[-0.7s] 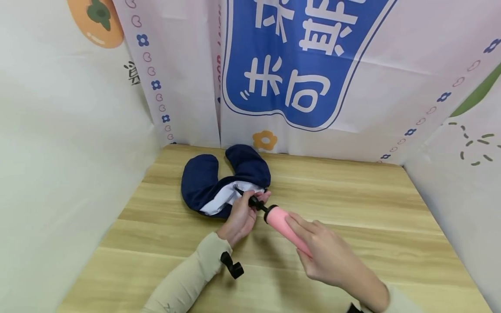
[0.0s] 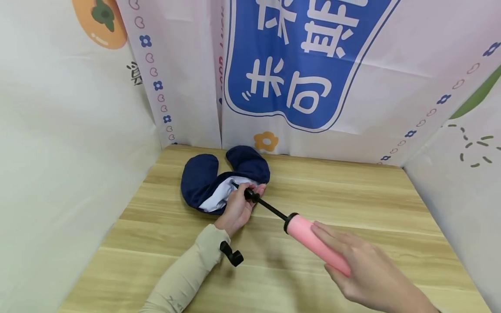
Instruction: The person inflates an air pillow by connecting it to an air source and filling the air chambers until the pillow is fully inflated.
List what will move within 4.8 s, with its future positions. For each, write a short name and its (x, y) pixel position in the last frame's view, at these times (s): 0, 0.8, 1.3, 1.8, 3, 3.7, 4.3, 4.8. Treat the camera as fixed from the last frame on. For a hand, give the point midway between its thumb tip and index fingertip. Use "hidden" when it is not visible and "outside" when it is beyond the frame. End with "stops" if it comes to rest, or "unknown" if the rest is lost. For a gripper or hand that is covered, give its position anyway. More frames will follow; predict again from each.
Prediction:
pink hand pump with black nozzle: (305, 232) (303, 230) (274, 217) (306, 229) (277, 216) (292, 222) (295, 224) (276, 217)
left hand: (248, 185) (248, 185) (253, 192) (249, 185) (253, 190) (255, 188) (246, 181) (257, 190)
right hand: (307, 243) (306, 238) (277, 225) (307, 236) (280, 224) (295, 232) (298, 236) (279, 228)

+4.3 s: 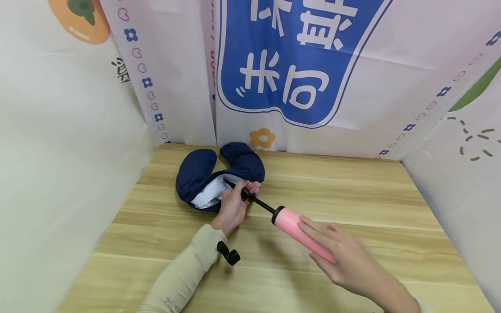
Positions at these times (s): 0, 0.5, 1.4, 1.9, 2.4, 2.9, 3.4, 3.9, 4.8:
pink hand pump with black nozzle: (294, 225) (273, 218) (276, 224) (296, 236) (270, 224) (298, 234) (268, 219) (296, 230) (297, 234)
left hand: (242, 181) (253, 190) (252, 189) (244, 187) (251, 194) (244, 185) (247, 190) (251, 191) (250, 194)
right hand: (296, 238) (277, 231) (278, 236) (301, 252) (270, 235) (300, 247) (271, 231) (301, 242) (303, 247)

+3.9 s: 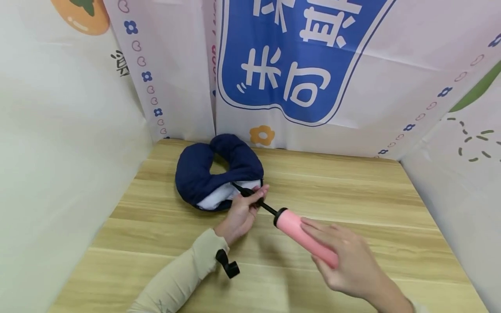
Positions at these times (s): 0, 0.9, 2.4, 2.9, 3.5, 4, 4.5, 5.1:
pink hand pump with black nozzle: (295, 228) (296, 232) (304, 234) (266, 220) (281, 223) (291, 229) (274, 217) (303, 237)
left hand: (251, 188) (250, 191) (242, 180) (250, 192) (249, 188) (245, 184) (252, 187) (250, 187)
right hand: (300, 240) (302, 245) (308, 247) (269, 235) (284, 237) (294, 244) (279, 227) (306, 247)

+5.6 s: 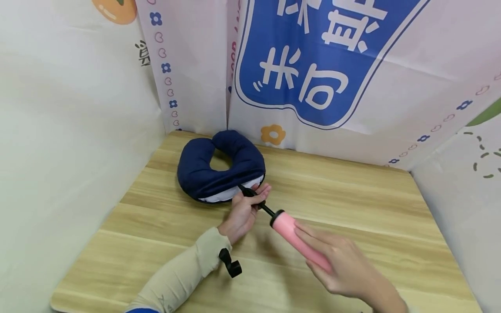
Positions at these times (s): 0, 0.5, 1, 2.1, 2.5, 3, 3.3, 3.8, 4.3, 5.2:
navy U-shaped inflatable neck pillow: (222, 177) (221, 181) (222, 181) (227, 171) (228, 171) (227, 173) (224, 169) (238, 180) stops
pink hand pump with black nozzle: (291, 231) (285, 227) (293, 225) (294, 213) (302, 218) (312, 219) (355, 218) (362, 208) stops
left hand: (256, 188) (262, 195) (248, 199) (239, 187) (240, 187) (242, 189) (238, 185) (247, 196) stops
right hand: (294, 244) (288, 239) (295, 234) (287, 215) (263, 205) (273, 210) (312, 202) (323, 192) (321, 194) (271, 199)

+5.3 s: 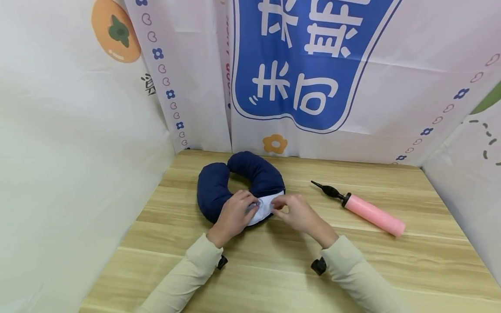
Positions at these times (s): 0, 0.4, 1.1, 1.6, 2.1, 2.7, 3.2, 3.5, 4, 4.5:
left hand: (252, 205) (252, 205) (249, 203) (249, 203) (251, 204) (251, 204) (249, 200) (255, 210) (255, 221) (231, 209)
right hand: (265, 208) (258, 207) (251, 209) (251, 208) (253, 207) (254, 206) (257, 205) (274, 204) (279, 195) (282, 203)

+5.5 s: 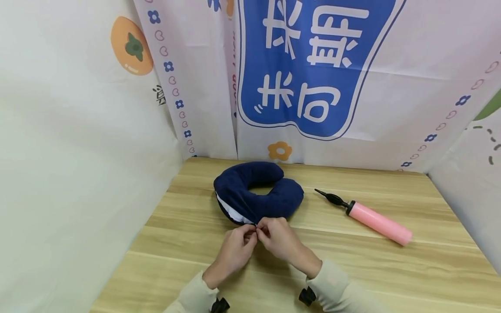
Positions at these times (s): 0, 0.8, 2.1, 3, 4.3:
left hand: (251, 231) (247, 225) (236, 219) (231, 216) (234, 220)
right hand: (250, 230) (253, 217) (251, 212) (258, 213) (256, 212)

